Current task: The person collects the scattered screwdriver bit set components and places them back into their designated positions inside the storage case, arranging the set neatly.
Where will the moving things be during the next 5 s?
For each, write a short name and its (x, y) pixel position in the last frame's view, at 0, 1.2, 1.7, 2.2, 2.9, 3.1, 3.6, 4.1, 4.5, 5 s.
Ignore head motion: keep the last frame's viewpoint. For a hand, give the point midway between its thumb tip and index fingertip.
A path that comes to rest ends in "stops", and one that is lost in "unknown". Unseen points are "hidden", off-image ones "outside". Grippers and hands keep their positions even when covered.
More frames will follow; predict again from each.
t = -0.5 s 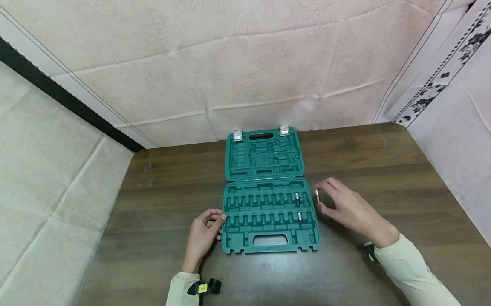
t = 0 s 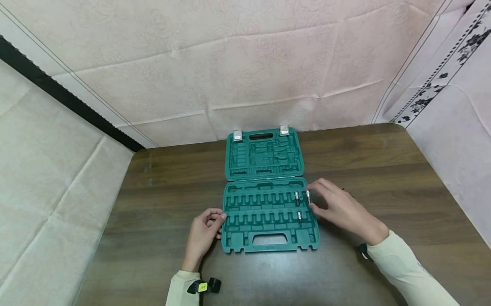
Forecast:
chrome socket bit with dark tip: (308, 197) (292, 197) stops
chrome socket bit with dark tip: hidden hidden (356, 289) (356, 289) (356, 289) (356, 289) (356, 289) (355, 299) (347, 294) (331, 258)
right hand: (306, 199) (290, 197) (287, 199) (287, 200) (299, 205) (309, 215) (331, 289) outside (340, 301) (331, 270)

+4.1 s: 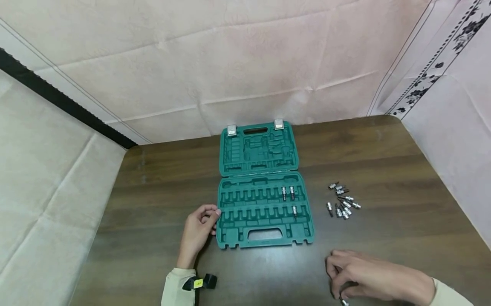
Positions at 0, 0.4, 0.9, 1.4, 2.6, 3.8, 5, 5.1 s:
chrome socket bit with dark tip: (344, 301) (337, 297) (321, 260) (317, 240) (319, 235) (314, 224) (286, 212) (285, 212)
right hand: (336, 303) (335, 296) (326, 264) (326, 244) (320, 240) (312, 227) (283, 214) (283, 214)

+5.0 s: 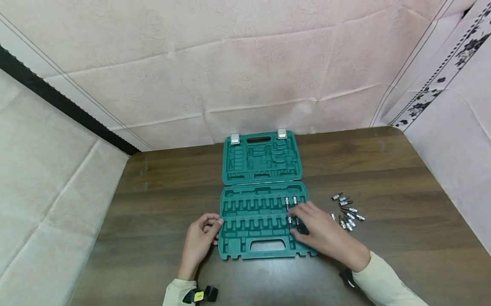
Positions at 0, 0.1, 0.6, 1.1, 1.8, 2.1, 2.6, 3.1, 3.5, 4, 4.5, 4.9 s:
right hand: (287, 223) (286, 224) (286, 227) (286, 226) (286, 228) (286, 231) (306, 219) (327, 217) stops

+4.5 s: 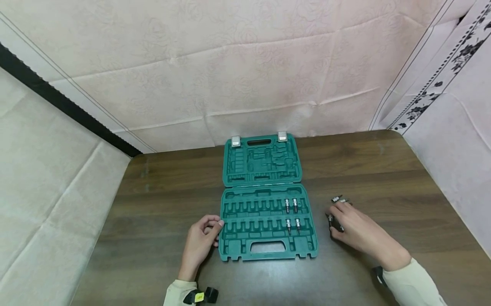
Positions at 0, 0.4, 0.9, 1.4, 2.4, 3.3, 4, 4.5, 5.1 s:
chrome socket bit with dark tip: (330, 221) (330, 219) (325, 213) (310, 210) (291, 204) (281, 201) stops
right hand: (328, 222) (328, 221) (323, 214) (309, 211) (289, 205) (279, 202) (277, 204) stops

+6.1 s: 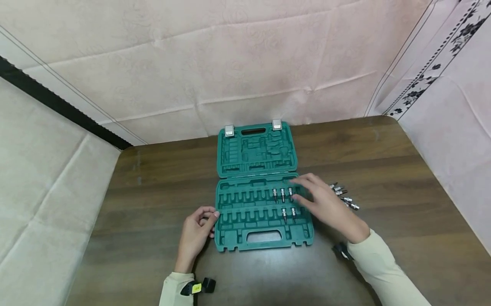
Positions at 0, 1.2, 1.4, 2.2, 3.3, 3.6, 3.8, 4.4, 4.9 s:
chrome socket bit with dark tip: (334, 185) (328, 188) (325, 189) (311, 189) (308, 196) stops
right hand: (290, 190) (327, 189) (324, 190) (311, 190) (305, 196) (310, 193) (310, 194) (310, 197) (306, 198)

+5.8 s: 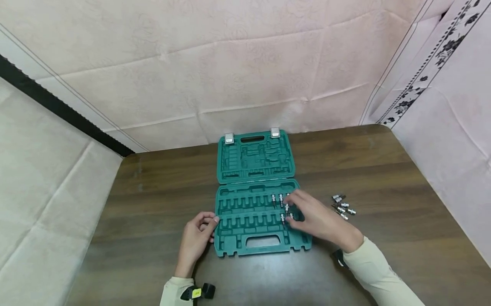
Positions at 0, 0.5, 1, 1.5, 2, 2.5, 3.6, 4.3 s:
chrome socket bit with dark tip: (287, 209) (276, 218) (273, 220) stops
right hand: (282, 212) (273, 220) (271, 223) (272, 225) (271, 224) (272, 222) (324, 190) (334, 196)

